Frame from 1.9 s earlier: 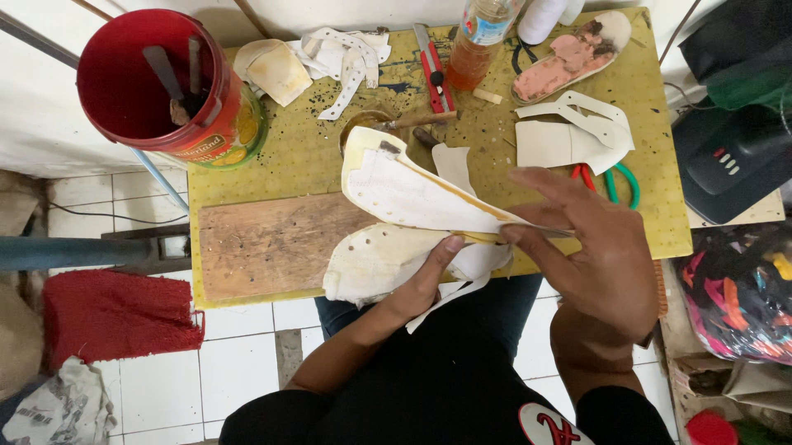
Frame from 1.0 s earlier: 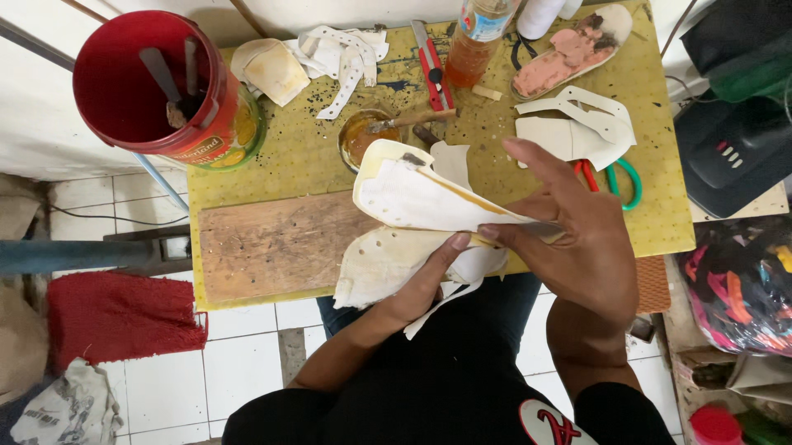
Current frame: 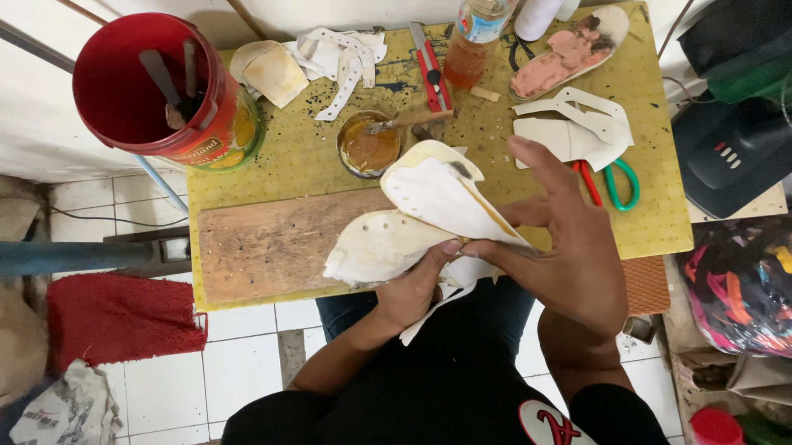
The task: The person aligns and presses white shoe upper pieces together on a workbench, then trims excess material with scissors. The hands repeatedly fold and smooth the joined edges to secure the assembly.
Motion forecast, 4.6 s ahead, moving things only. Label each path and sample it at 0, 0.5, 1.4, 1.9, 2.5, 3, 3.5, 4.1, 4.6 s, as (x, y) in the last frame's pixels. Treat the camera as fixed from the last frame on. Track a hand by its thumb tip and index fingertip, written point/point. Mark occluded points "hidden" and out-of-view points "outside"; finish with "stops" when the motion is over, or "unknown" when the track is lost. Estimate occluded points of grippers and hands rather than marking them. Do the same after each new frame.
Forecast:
white shoe upper with lining: (427, 229) (431, 233) (434, 229) (443, 243) (443, 233) (442, 234) (445, 239) (449, 245) (458, 251)
left hand: (453, 250)/(447, 226) (452, 247)/(455, 216) (447, 253)/(432, 234) (456, 256)/(442, 250) (446, 253)/(433, 258) (404, 286)/(406, 233) (442, 303)/(428, 258) (453, 267)/(465, 226) (451, 259)/(459, 258)
right hand: (467, 260)/(516, 152) (479, 242)/(499, 179) (496, 244)/(505, 222) (470, 261)/(488, 200) (505, 231)/(498, 211) (514, 233)/(513, 183) (521, 230)/(519, 175) (519, 231)/(513, 176) (456, 265)/(501, 146)

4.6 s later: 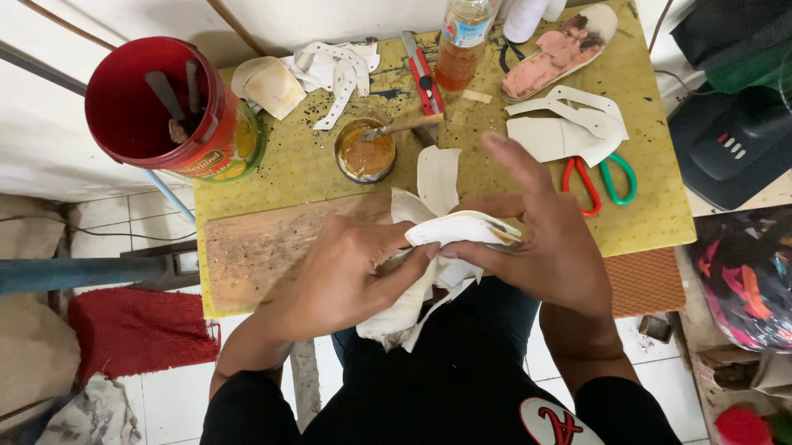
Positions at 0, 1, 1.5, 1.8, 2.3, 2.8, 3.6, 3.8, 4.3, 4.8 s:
left hand: (434, 254)/(443, 254) (436, 258)/(429, 262) (435, 249)/(448, 236) (438, 260)/(456, 250) (436, 260)/(445, 249) (442, 260)/(448, 249) (432, 264)/(430, 256) (447, 272)/(446, 250) (444, 255)/(443, 251) (437, 245)/(437, 235)
right hand: (444, 262)/(483, 146) (487, 228)/(538, 136) (470, 267)/(557, 132) (450, 259)/(555, 124) (476, 244)/(554, 139) (465, 277)/(586, 135) (487, 245)/(607, 133) (488, 242)/(604, 131) (451, 257)/(577, 123) (458, 238)/(567, 114)

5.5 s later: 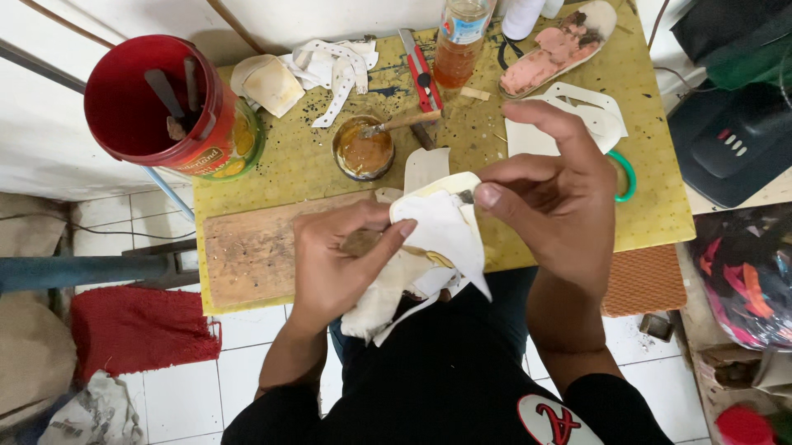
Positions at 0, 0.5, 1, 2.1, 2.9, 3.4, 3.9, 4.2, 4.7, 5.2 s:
white shoe upper with lining: (431, 245) (410, 262) (417, 251) (419, 234) (425, 234) (426, 247) stops
left hand: (411, 229)/(410, 225) (420, 247)/(382, 257) (407, 236)/(397, 261) (423, 239)/(411, 256) (426, 246)/(409, 261) (421, 238)/(408, 228) (420, 260)/(407, 249) (411, 253)/(403, 251) stops
right hand: (475, 191)/(508, 121) (414, 231)/(429, 156) (436, 208)/(477, 171) (422, 255)/(471, 195) (444, 228)/(439, 225) (476, 230)/(523, 178) (428, 251)/(536, 139) (414, 262)/(509, 131) (428, 245)/(520, 134) (439, 238)/(555, 134)

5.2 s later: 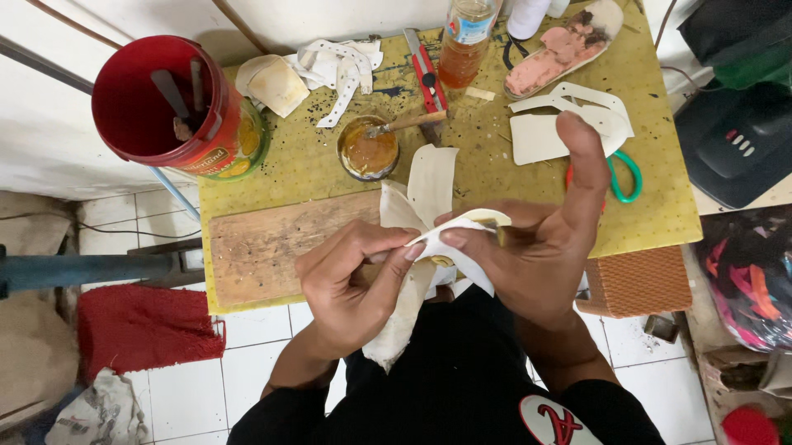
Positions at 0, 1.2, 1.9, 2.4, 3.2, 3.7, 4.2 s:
white shoe upper with lining: (429, 247) (426, 239) (418, 202) (458, 253) (420, 251) (417, 251) (411, 251)
left hand: (420, 250)/(412, 248) (418, 242)/(416, 240) (417, 192)/(420, 207) (401, 273)/(402, 258) (385, 287)/(378, 260) (382, 281)/(386, 262) (370, 293)/(387, 261)
right hand: (446, 238)/(564, 134) (426, 246)/(538, 145) (449, 242)/(495, 87) (490, 217)/(496, 157) (439, 257)/(427, 219) (417, 305)/(392, 258) (409, 310)/(395, 262)

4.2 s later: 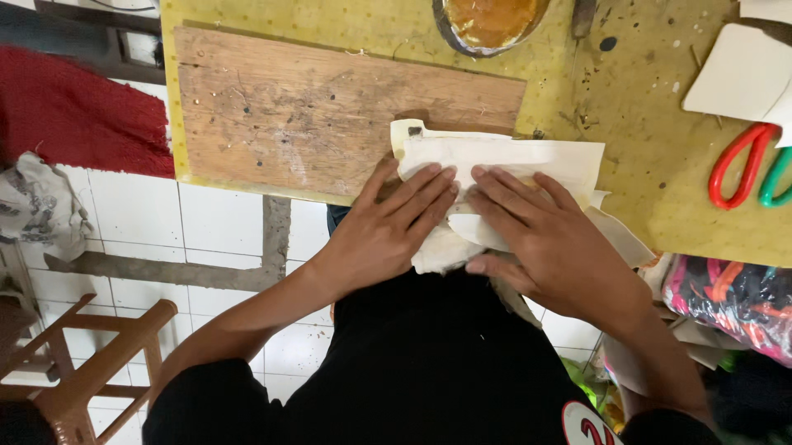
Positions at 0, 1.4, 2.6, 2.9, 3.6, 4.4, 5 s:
white shoe upper with lining: (497, 195) (524, 241) (535, 249) (537, 246) (541, 252) (533, 251) (529, 241)
left hand: (417, 227)/(456, 195) (459, 228)/(446, 236) (583, 184)/(560, 201) (563, 160)/(544, 182) (563, 211)/(541, 224) (571, 205)/(536, 212) (519, 182)/(502, 189)
right hand: (470, 274)/(469, 202) (601, 215)/(622, 171) (582, 221)/(584, 227) (561, 244)/(566, 249) (558, 244)/(575, 234) (525, 240)/(531, 232) (511, 227)/(523, 233)

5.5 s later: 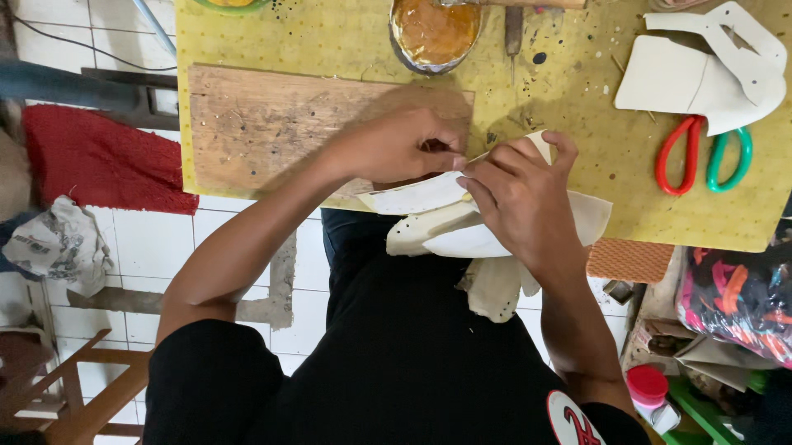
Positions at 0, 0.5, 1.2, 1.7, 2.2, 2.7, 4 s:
white shoe upper with lining: (476, 220) (475, 216) (470, 218) (464, 214) (458, 211) (451, 204) (455, 184)
left hand: (464, 173)/(454, 183) (444, 162)/(431, 170) (436, 166)/(422, 179) (449, 152)/(388, 161) (404, 150)/(407, 165) (388, 199)/(382, 193) (368, 229)/(366, 201)
right hand: (468, 182)/(470, 183) (452, 206)/(460, 214) (444, 185)/(449, 193) (438, 194)/(442, 193) (413, 216)/(414, 219) (419, 169)/(408, 143) (356, 264)/(356, 181)

